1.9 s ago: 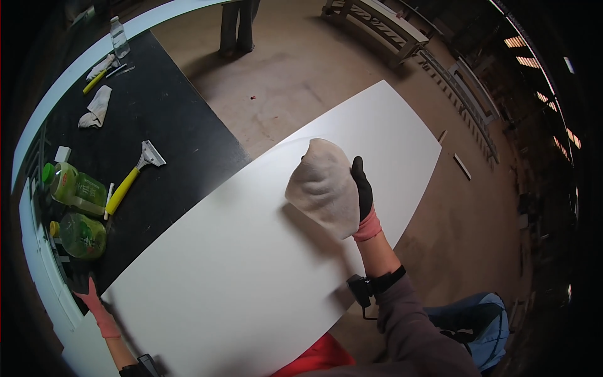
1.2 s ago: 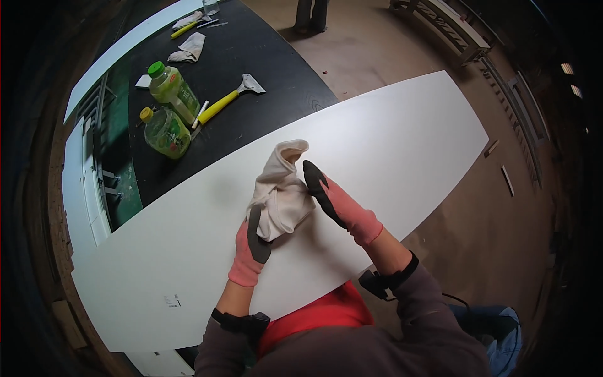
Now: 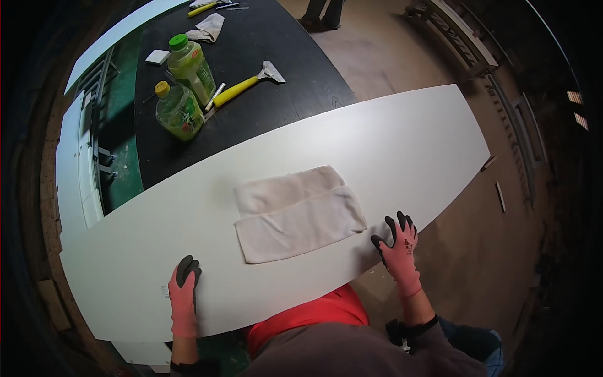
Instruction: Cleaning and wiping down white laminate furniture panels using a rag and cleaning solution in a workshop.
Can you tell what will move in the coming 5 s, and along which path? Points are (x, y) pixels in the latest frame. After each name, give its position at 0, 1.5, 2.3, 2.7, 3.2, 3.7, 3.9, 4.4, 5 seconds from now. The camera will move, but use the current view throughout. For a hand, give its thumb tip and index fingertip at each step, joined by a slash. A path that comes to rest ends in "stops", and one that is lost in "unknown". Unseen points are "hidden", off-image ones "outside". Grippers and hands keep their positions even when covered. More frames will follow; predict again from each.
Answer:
folded off-white rag: (299, 215) (302, 233) (298, 211) (293, 208) (325, 202) (316, 200) (304, 218) (302, 230) (225, 241)
left hand: (194, 269)/(193, 259) (252, 311)/(250, 309) (232, 242)/(213, 234) (255, 225)/(246, 220) (322, 234)/(313, 210) (261, 226)/(263, 209) (259, 217)/(302, 216) (290, 241)/(302, 231) (180, 141)/(150, 125)
right hand: (384, 240)/(388, 220) (385, 232)/(383, 227) (366, 170)/(366, 146) (350, 219)/(356, 192) (359, 208)/(375, 187) (326, 221)/(319, 203) (321, 233)/(312, 216) (302, 244)/(288, 226) (241, 248)/(233, 217)

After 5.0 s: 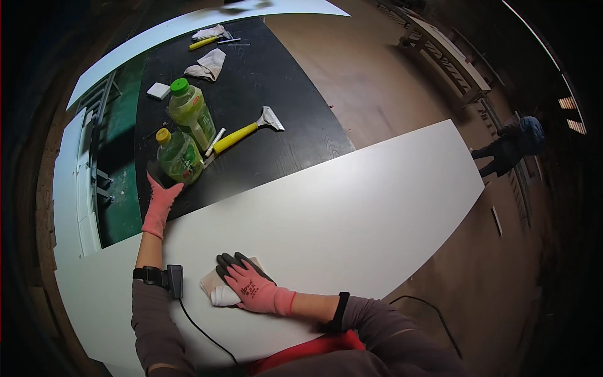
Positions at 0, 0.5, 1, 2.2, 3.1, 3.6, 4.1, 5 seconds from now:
folded off-white rag: (227, 284) (273, 197) (425, 199) (192, 320) (390, 139) (342, 219) (479, 187) (452, 137)
green bottle with yellow cap: (178, 157) (176, 162) (234, 217) (134, 305) (352, 200) (419, 155) (453, 161) (377, 127)
left hand: (184, 183)/(154, 163) (168, 171)/(158, 163) (228, 231)/(216, 202) (137, 312)/(119, 293) (321, 226)/(289, 212) (392, 178)/(375, 153) (434, 170)/(433, 159) (352, 145)/(338, 121)
right hand: (243, 292)/(236, 263) (281, 211)/(292, 187) (414, 204)/(429, 200) (201, 331)/(186, 307) (385, 150)/(391, 138) (344, 232)/(338, 210) (473, 187)/(480, 187) (447, 144)/(451, 138)

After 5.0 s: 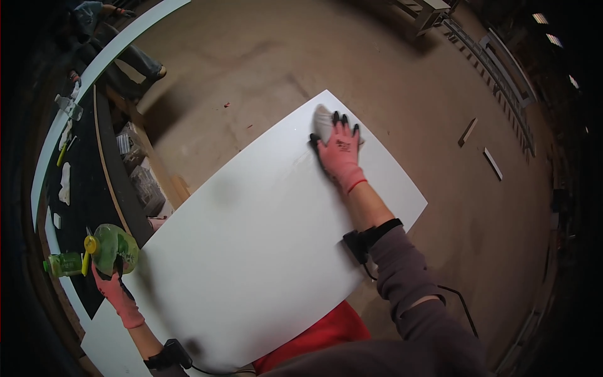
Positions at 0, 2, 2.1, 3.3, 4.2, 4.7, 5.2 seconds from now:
folded off-white rag: (328, 126) (367, 229) (390, 208) (375, 134) (350, 146) (347, 156) (367, 146)
green bottle with yellow cap: (113, 250) hidden hidden (94, 255) stops
left hand: (116, 265)/(97, 250) (211, 160)/(213, 174) (211, 160)/(212, 173) (124, 208)/(131, 200) (131, 249)/(134, 239) (167, 211)/(169, 214) (171, 208)/(173, 211)
right hand: (314, 146)/(328, 127) (369, 248)/(377, 222) (383, 222)/(396, 200) (357, 143)/(373, 128) (341, 165)/(354, 143) (349, 171)/(355, 147) (358, 160)/(375, 143)

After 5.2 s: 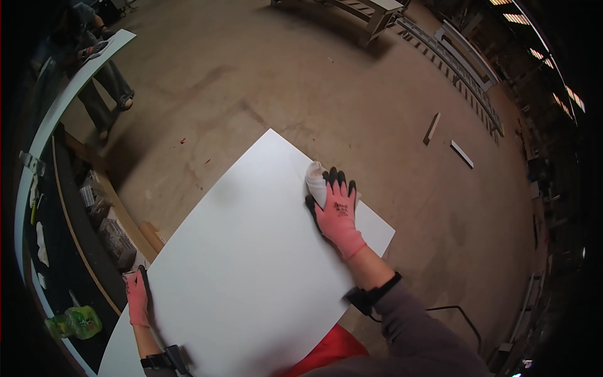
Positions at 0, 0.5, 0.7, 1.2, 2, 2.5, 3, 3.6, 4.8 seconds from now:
folded off-white rag: (319, 183) (186, 349) (177, 289) (227, 197) (135, 306) outside (272, 328) (283, 348) outside
left hand: (137, 270)/(141, 272) (95, 259)/(99, 253) (93, 293)/(95, 282) outside outside outside outside outside (103, 355)/(97, 348)
right hand: (311, 200)/(327, 178) (194, 372)/(176, 362) (178, 302)/(172, 275) (226, 218)/(233, 194) (144, 319)/(137, 301) outside (260, 338)/(279, 323) (264, 355)/(282, 344) outside

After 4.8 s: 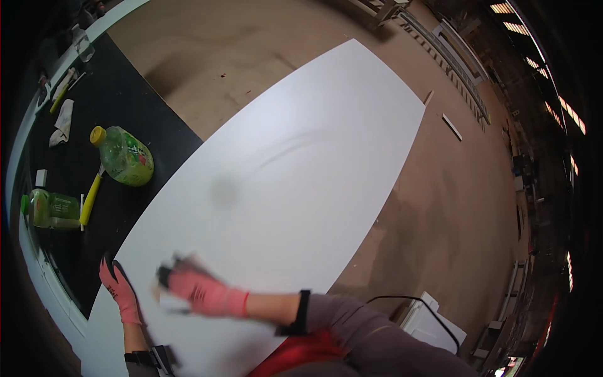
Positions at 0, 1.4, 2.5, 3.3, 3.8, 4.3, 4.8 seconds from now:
folded off-white rag: (173, 287) (182, 239) (195, 309) (323, 72) (131, 242) (101, 338) (139, 222)
green bottle with yellow cap: (124, 156) (126, 155) (112, 278) (102, 354) outside outside (101, 367)
left hand: (112, 266)/(105, 257) (138, 170)/(113, 164) (122, 300)/(97, 273) (113, 372)/(95, 363) outside outside outside/(99, 371)
right hand: (183, 298)/(176, 285) (193, 258)/(181, 233) (204, 328)/(185, 304) (319, 83)/(330, 71) (143, 258)/(131, 234) (110, 349)/(97, 333) (142, 236)/(141, 212)

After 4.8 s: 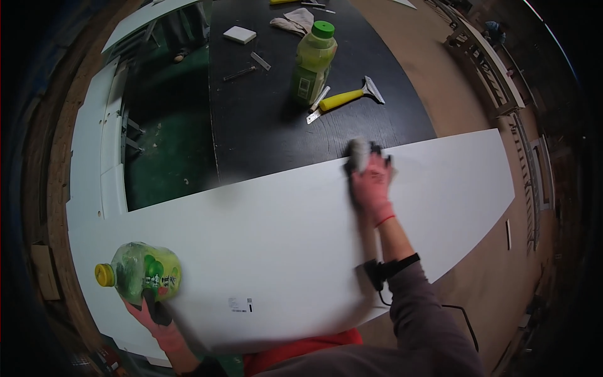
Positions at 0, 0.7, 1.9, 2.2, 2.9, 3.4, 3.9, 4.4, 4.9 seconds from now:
folded off-white rag: (362, 156) (272, 196) (118, 212) (88, 254) (329, 184) (113, 211) (99, 278) (121, 291) (154, 305)
green bottle with yellow cap: (143, 273) (161, 251) (99, 315) (103, 324) (93, 282) (84, 302) hidden hidden hidden
left hand: (140, 292)/(124, 272) (157, 272)/(134, 246) (100, 326)/(92, 322) (103, 331)/(98, 331) (94, 293)/(82, 284) (87, 312)/(81, 308) (95, 323)/(93, 318) (84, 247)/(88, 231) (123, 289)/(132, 273)
right hand: (353, 169)/(371, 149) (265, 224)/(275, 195) (120, 228)/(120, 205) (89, 263)/(87, 249) (316, 192)/(340, 185) (118, 226)/(115, 207) (105, 288)/(99, 279) (97, 300)/(92, 288) (124, 310)/(122, 299)

